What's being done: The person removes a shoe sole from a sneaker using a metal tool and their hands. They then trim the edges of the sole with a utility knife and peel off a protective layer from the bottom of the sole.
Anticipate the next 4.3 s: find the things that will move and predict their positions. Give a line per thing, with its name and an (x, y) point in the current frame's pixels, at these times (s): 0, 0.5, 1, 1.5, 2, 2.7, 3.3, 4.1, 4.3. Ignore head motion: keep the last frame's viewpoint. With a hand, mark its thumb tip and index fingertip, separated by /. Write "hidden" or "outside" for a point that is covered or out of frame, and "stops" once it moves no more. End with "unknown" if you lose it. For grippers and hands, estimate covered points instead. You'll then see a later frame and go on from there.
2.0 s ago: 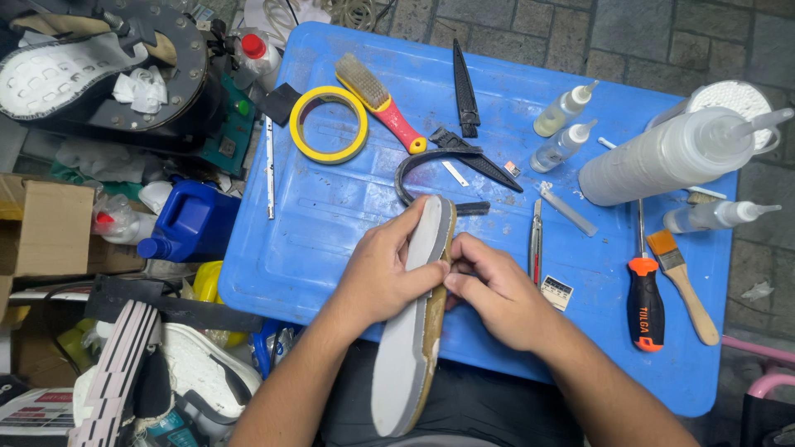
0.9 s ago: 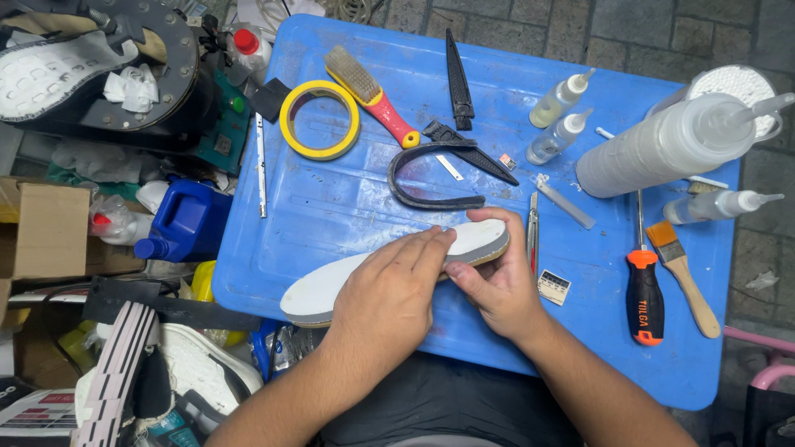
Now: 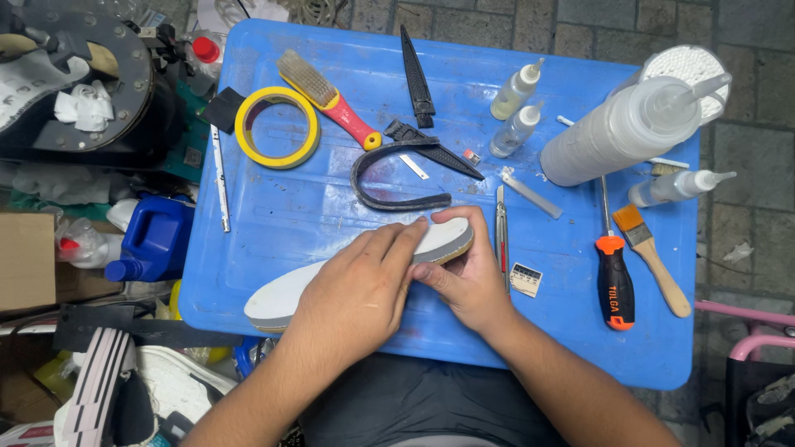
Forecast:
white and grey foam sole: (358, 273) (357, 268) (361, 264) (360, 250) (366, 269) (372, 269) (358, 260) (365, 270) (356, 277)
tan rubber sole: (404, 273) (410, 272) (405, 277) (403, 255) (426, 266) (432, 273) (417, 273) (441, 280) (434, 282)
left hand: (413, 272)/(421, 218) (416, 263)/(421, 230) (409, 265)/(414, 235) (397, 234)/(387, 233) (437, 267)/(433, 234) (440, 247)/(424, 249) (443, 268)/(437, 222) (434, 253)/(429, 247) (434, 266)/(427, 240)
right hand: (419, 264)/(437, 220) (426, 255)/(438, 222) (427, 271)/(446, 221) (436, 266)/(442, 229) (453, 264)/(450, 230) (455, 266)/(458, 234) (460, 268)/(444, 227) (460, 276)/(456, 244) (454, 267)/(447, 231)

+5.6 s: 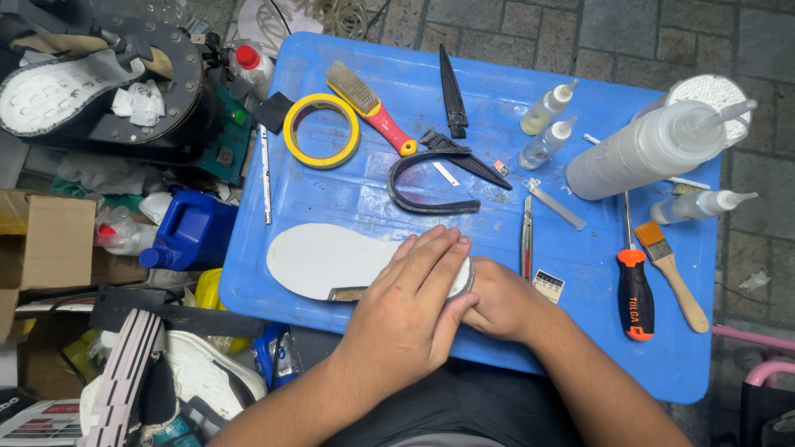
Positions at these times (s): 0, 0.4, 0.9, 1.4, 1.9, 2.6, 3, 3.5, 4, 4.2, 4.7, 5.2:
white and grey foam sole: (366, 264) (365, 270) (369, 263) (383, 277) (374, 260) (403, 205) (403, 233) (311, 175) (202, 141) (111, 123) (294, 235) (282, 186)
tan rubber sole: (348, 294) (340, 302) (340, 293) (462, 333) (427, 294) (458, 245) (441, 275) (382, 258) (380, 288) (410, 323) (486, 283) (476, 240)
left hand: (471, 305)/(466, 246) (445, 289)/(456, 261) (460, 287)/(451, 243) (435, 327)/(471, 264) (418, 250)/(430, 243) (433, 217)/(430, 173) (402, 251)/(409, 213) (337, 174)/(356, 173) (157, 93)/(195, 94) (73, 92)/(110, 88) (294, 206)/(252, 174) (434, 225)/(434, 192)
right hand: (444, 310)/(436, 295) (437, 309)/(440, 304) (443, 302)/(431, 285) (499, 318)/(424, 293) (437, 306)/(408, 304) (490, 240)/(423, 228) (438, 283)/(451, 276) (382, 252)/(403, 263) (409, 326)/(426, 339) (446, 358)/(448, 355) (515, 336)/(531, 274) (497, 284)/(498, 236)

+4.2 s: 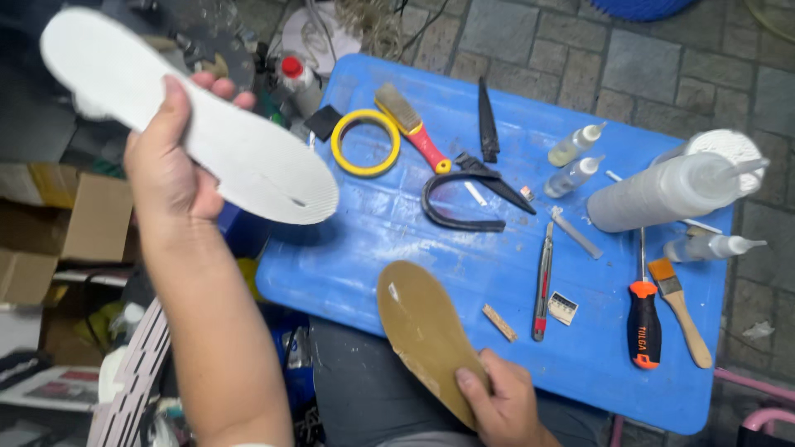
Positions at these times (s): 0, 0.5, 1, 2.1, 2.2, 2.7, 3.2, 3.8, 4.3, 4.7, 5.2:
white and grey foam sole: (196, 122) (335, 241) (338, 196) stops
tan rubber sole: (431, 338) (508, 307) (508, 266) (447, 251) (449, 248) (446, 254) (445, 258) stops
red and silver utility knife: (544, 281) (544, 281) (544, 281) (549, 249) (545, 249) (535, 249) (530, 250) (528, 252) (524, 252) stops
left hand: (173, 92)/(200, 91) (339, 214)/(302, 180) (472, 247)/(473, 217) (474, 226)/(495, 211) (479, 226)/(499, 204) (486, 209)/(493, 213) (491, 209)/(497, 219) stops
right hand: (464, 376)/(464, 373) (533, 362)/(553, 304) (524, 310)/(526, 264) (552, 240)/(547, 218) (549, 236)/(547, 215) (540, 237)/(539, 216) (539, 242)/(536, 220) (538, 244)/(534, 222) (532, 244)/(527, 223) stops

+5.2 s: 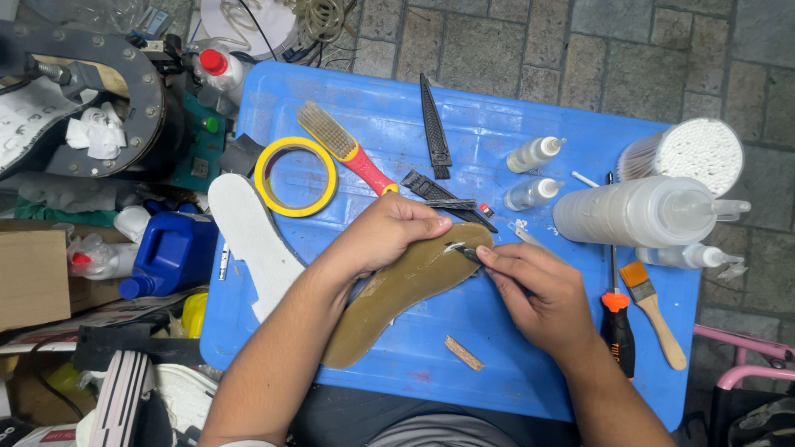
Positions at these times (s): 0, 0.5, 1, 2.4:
tan rubber sole: (404, 289) (406, 290) (404, 289) (358, 213)
red and silver utility knife: (487, 262) (485, 262) (484, 264) (622, 365)
left hand: (448, 224)/(454, 236) (448, 225)/(455, 234) (449, 223)/(456, 235) (313, 133)/(356, 144)
right hand: (490, 272)/(482, 251) (490, 274)/(481, 253) (490, 274)/(483, 253) (586, 362)/(615, 350)

